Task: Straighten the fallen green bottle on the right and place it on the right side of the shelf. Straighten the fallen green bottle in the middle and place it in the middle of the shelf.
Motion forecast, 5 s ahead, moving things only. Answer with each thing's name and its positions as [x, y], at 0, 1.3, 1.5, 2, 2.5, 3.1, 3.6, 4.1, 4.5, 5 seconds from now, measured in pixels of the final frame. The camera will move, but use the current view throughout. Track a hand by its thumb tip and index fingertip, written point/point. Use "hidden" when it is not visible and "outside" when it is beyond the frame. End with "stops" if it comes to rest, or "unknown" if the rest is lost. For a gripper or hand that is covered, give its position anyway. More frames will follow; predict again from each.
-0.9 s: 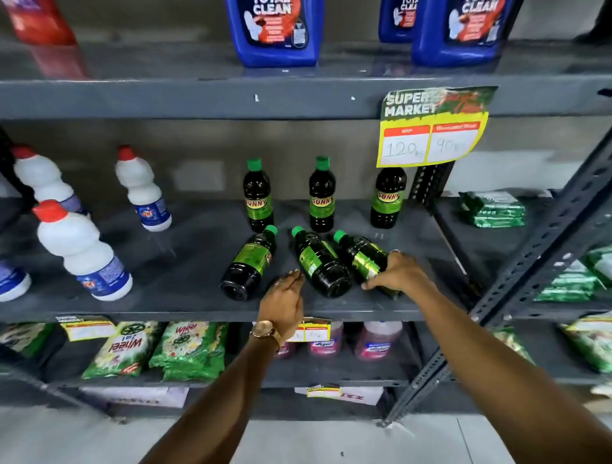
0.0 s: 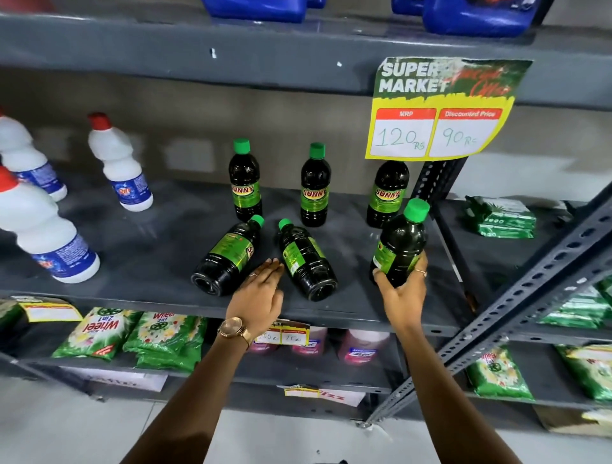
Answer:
dark Sunny bottle with green cap: [400, 247] [401, 245] [411, 277] stops
dark Sunny bottle with green cap: [306, 260] [306, 260] [306, 260] [306, 260] [306, 260] [313, 226] [319, 231] [321, 230] [323, 240] [325, 273]
left hand: [277, 287]/[281, 263] [276, 288]/[281, 263] [277, 288]/[281, 263] [276, 288]/[281, 264] [214, 265]/[221, 245] [198, 251]/[199, 234] stops
right hand: [371, 269]/[411, 247] [372, 274]/[403, 263] [376, 304]/[408, 291] [379, 305]/[419, 290] [298, 301]/[332, 275] [288, 240]/[317, 233] [291, 254]/[338, 229] [281, 247]/[340, 233] [290, 262]/[324, 254] [286, 291]/[328, 284]

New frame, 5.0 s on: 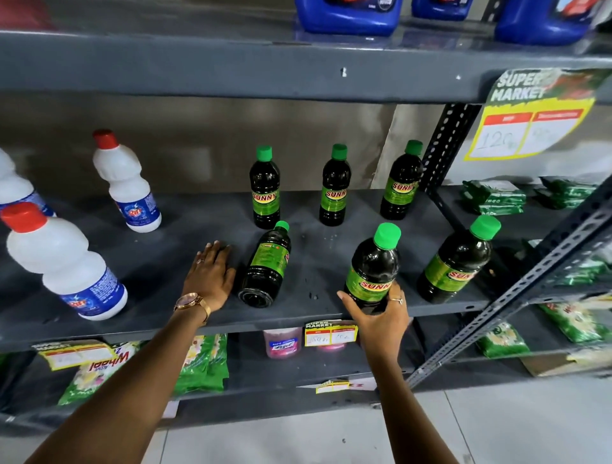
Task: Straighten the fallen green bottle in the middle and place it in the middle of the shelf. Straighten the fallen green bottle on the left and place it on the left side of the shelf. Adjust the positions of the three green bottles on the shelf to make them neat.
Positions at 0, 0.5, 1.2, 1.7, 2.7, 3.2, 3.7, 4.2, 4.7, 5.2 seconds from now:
dark Sunny bottle with green cap: [456, 261] [456, 261] [456, 261] [456, 261] [456, 261] [456, 261] [456, 261] [456, 261] [456, 261] [439, 263]
dark Sunny bottle with green cap: [373, 270] [371, 266] [372, 266] [372, 266] [372, 266] [372, 266] [372, 266] [372, 266] [372, 266] [356, 267]
dark Sunny bottle with green cap: [267, 264] [267, 264] [264, 264] [285, 233] [279, 226] [278, 228] [276, 266] stops
left hand: [228, 266]/[226, 244] [228, 267]/[227, 246] [230, 265]/[221, 244] [229, 264]/[220, 243] [230, 264]/[220, 244] [229, 264]/[220, 245] [230, 264]/[220, 245] [229, 269]/[219, 251] [391, 318]/[349, 277] [387, 303]/[344, 277]
right hand: [342, 292]/[373, 280] [338, 290]/[373, 272] [251, 245]/[279, 264] [271, 234]/[294, 226] [260, 259]/[290, 234] [263, 272]/[280, 245] [267, 319]/[282, 275] [268, 324]/[281, 273] [442, 287]/[471, 278] [418, 303]/[442, 269]

